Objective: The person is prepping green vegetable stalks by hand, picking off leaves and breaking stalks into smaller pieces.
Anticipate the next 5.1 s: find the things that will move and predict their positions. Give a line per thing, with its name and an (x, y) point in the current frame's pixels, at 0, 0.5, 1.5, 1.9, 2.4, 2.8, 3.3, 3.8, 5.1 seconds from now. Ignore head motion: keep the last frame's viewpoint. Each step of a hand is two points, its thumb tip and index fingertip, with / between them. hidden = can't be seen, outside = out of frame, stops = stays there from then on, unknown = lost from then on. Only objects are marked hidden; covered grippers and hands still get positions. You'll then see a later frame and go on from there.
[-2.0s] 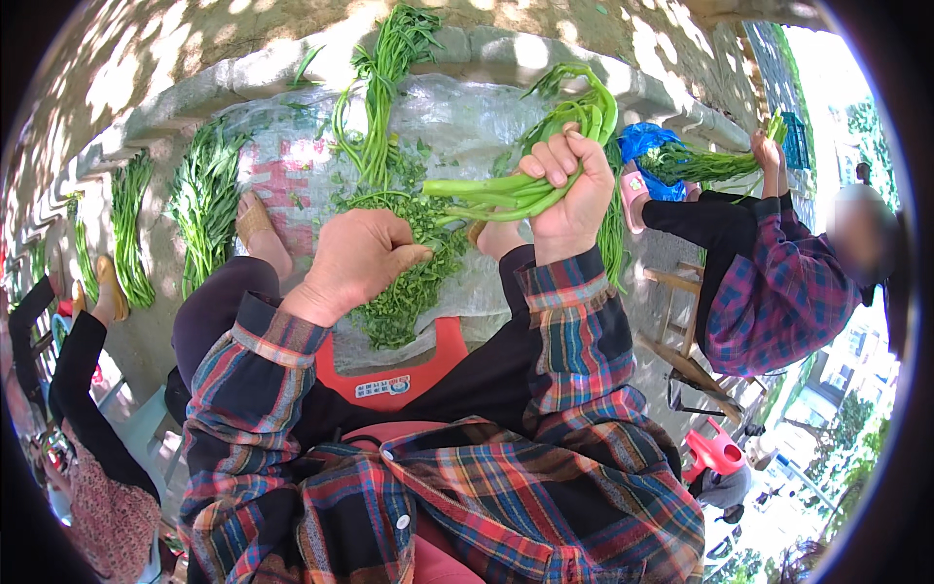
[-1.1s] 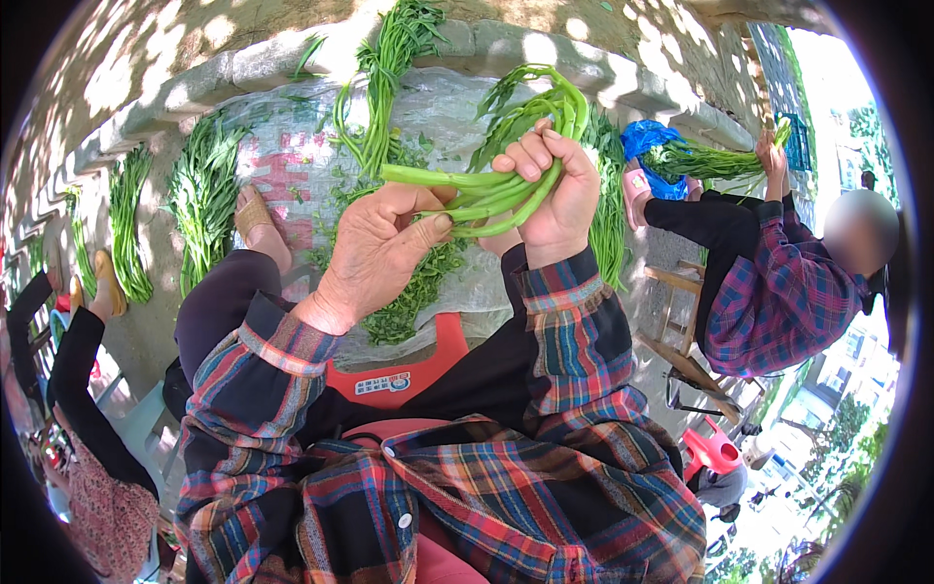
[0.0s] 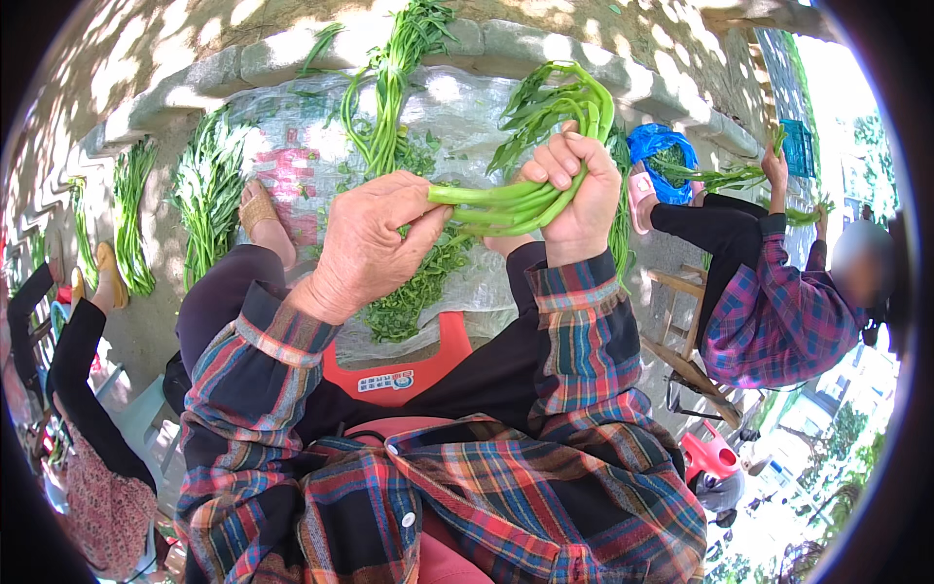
bunch of green vegetable stalks: (558, 168) (557, 171) (571, 173) (559, 170) (559, 172) (554, 174) (549, 179) (559, 176) (411, 157)
left hand: (442, 210)/(450, 199) (434, 223)/(438, 212) (444, 212)/(453, 194) (444, 220)/(452, 205) (445, 222)/(454, 208) (436, 230)/(446, 222) (447, 259)/(463, 247) (435, 276)/(428, 280) (406, 134)/(430, 135)
right hand: (574, 137)/(573, 128) (568, 139)/(567, 130) (590, 141)/(591, 133) (577, 139)/(576, 130) (572, 139)/(572, 132) (567, 139)/(565, 133) (561, 143)/(560, 134) (574, 138)/(576, 130) (429, 182)/(431, 128)

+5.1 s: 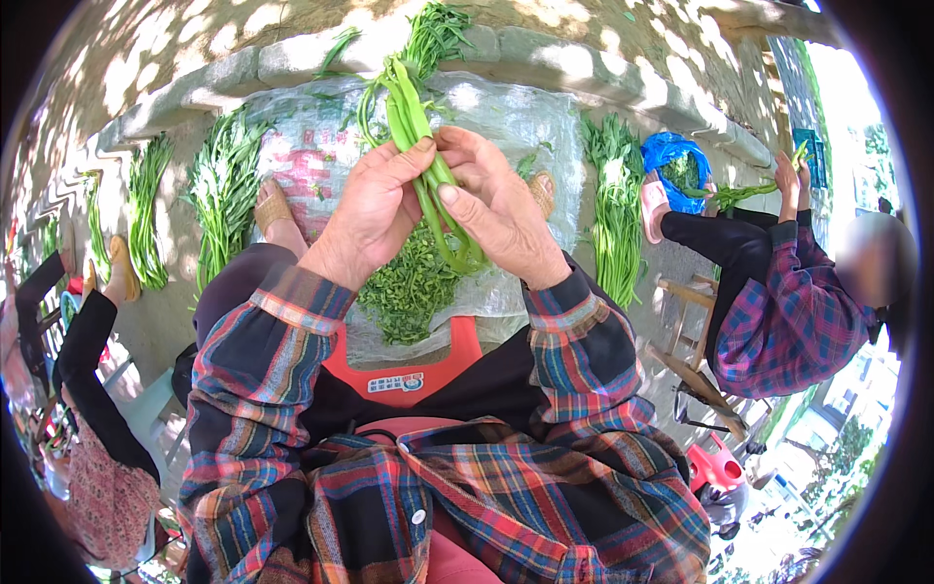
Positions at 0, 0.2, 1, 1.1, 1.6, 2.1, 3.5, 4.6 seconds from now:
bunch of green vegetable stalks: (428, 164) (422, 150) (392, 117) (393, 114) (388, 104) (397, 106) (301, 136) (98, 152)
left hand: (423, 140)/(447, 141) (418, 131)/(441, 129) (420, 124)/(424, 108) (424, 125)/(428, 107) (440, 127)/(437, 105) (449, 134)/(447, 112) (257, 86)/(287, 71) (108, 132)/(112, 121)
right hand: (444, 188)/(448, 135) (456, 183)/(467, 131) (448, 192)/(454, 179) (449, 190)/(456, 178) (445, 187)/(454, 171) (453, 183)/(459, 173) (454, 216)/(455, 213) (406, 249)/(411, 237)

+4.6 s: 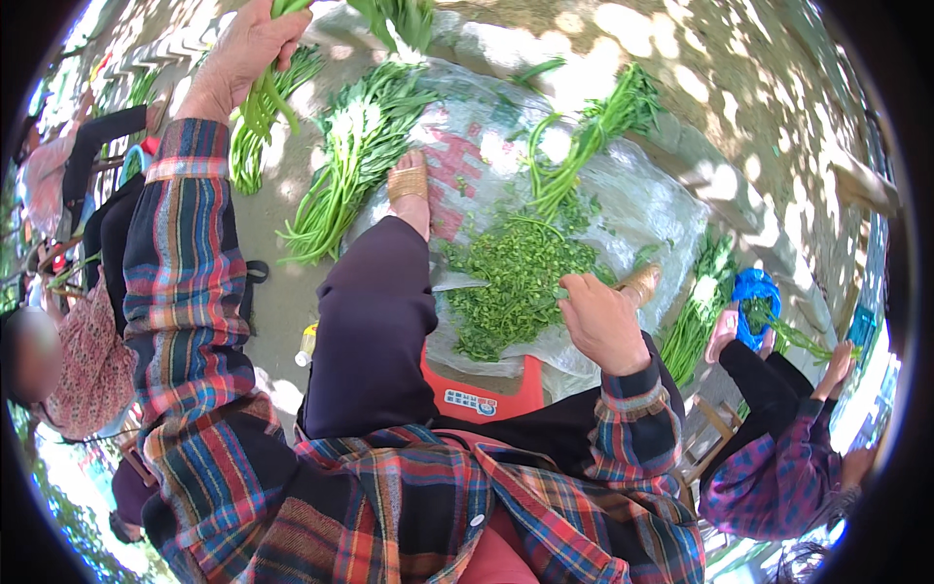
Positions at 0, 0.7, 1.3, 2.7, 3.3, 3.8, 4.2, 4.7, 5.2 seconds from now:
bunch of green vegetable stalks: (285, 32) (450, 95) (630, 208) (619, 202) (599, 190) (611, 202) (609, 230) (605, 232) (595, 231)
left hand: (311, 18)/(316, 9) (452, 72)/(466, 85) (630, 266)/(638, 228) (619, 250)/(628, 214) (599, 238)/(611, 209) (606, 260)/(617, 224) (601, 253)/(619, 231) (611, 255)/(619, 233) (598, 217)/(600, 204)
right hand: (565, 302)/(575, 294) (561, 222)/(554, 208) (639, 236)/(619, 220) (619, 230)/(616, 205) (622, 232)/(632, 223) (626, 236)/(628, 241) (627, 243)/(626, 242) (631, 248)/(631, 241) (647, 246)/(640, 247)

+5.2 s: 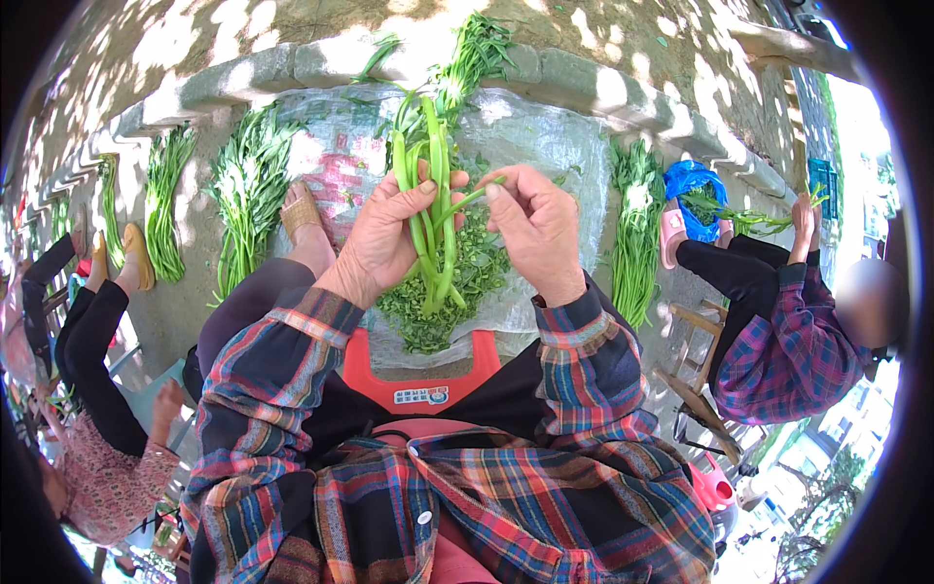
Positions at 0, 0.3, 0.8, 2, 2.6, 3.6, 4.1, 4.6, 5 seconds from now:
bunch of green vegetable stalks: (430, 197) (417, 193) (378, 179) (438, 187) (393, 154) (380, 153) (392, 149) (402, 162) (398, 170)
left hand: (430, 182)/(431, 167) (419, 170)/(422, 146) (392, 167)/(382, 143) (466, 224)/(461, 218) (411, 195)/(407, 182) (389, 199)/(385, 186) (398, 196)/(396, 171) (407, 205)/(408, 191) (408, 209)/(405, 199)
right hand: (491, 188)/(486, 191) (502, 185)/(497, 194) (615, 165)/(606, 179) (506, 179)/(498, 184) (472, 216)/(475, 209) (523, 180)/(519, 187) (475, 223)/(470, 206) (462, 220)/(462, 213) (467, 213)/(468, 217)

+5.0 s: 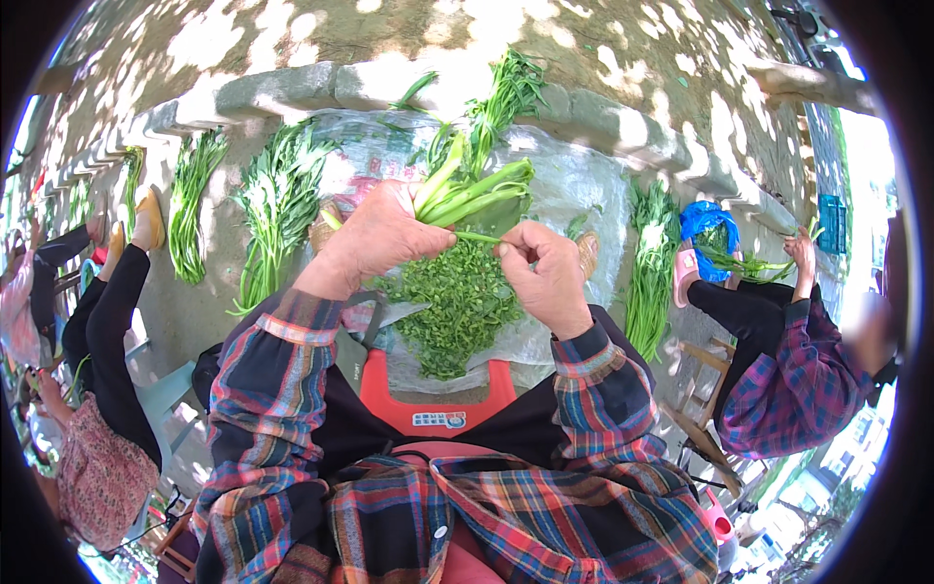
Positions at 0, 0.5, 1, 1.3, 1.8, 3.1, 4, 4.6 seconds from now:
bunch of green vegetable stalks: (445, 201) (439, 192) (388, 166) (415, 171) (454, 198) (452, 192) (460, 210) (439, 183)
left hand: (452, 240)/(450, 230) (450, 237)/(450, 220) (413, 179)/(413, 175) (429, 213)/(427, 199) (464, 237)/(463, 226) (460, 236)/(462, 220) (465, 246)/(471, 237) (452, 212)/(448, 203)
right hand: (504, 247)/(505, 251) (560, 220)/(554, 225) (473, 287)/(464, 277) (495, 244)/(491, 226) (496, 252)/(494, 241) (493, 268)/(487, 251) (493, 258)/(494, 259) (536, 221)/(520, 231)

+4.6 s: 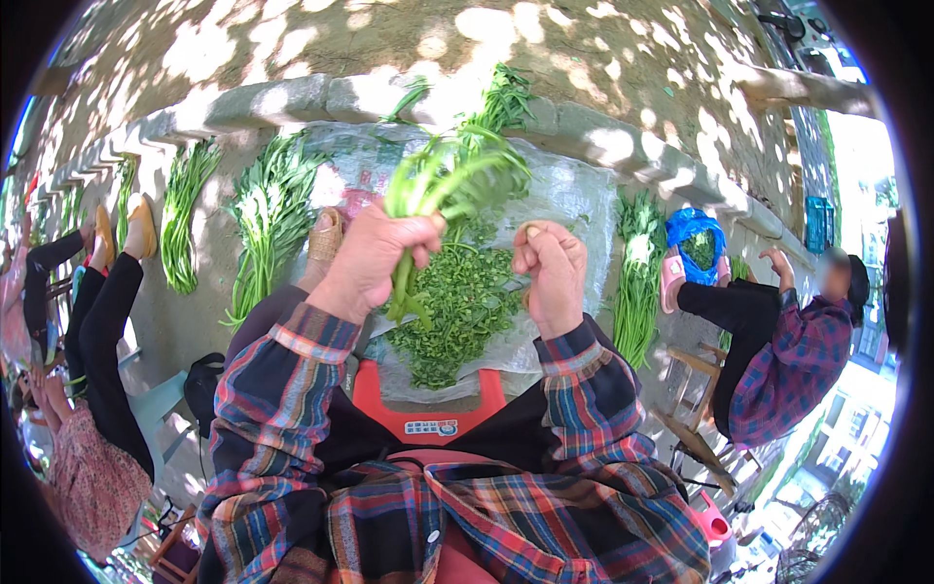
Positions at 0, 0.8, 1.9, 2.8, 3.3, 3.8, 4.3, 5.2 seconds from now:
bunch of green vegetable stalks: (430, 197) (412, 264) (383, 253) (434, 239) (432, 237) (431, 227) (432, 222) (435, 236)
left hand: (443, 224)/(439, 216) (433, 291)/(453, 230) (399, 252)/(407, 236) (434, 272)/(432, 261) (443, 270)/(446, 262) (448, 266)/(449, 253) (448, 265)/(446, 247) (448, 272)/(447, 262)
right hand: (524, 232)/(508, 242) (436, 213)/(469, 158) (407, 228)/(416, 180) (468, 282)/(467, 273) (469, 273)/(473, 275) (516, 233)/(515, 237) (469, 269)/(466, 253) (466, 280)/(468, 276)

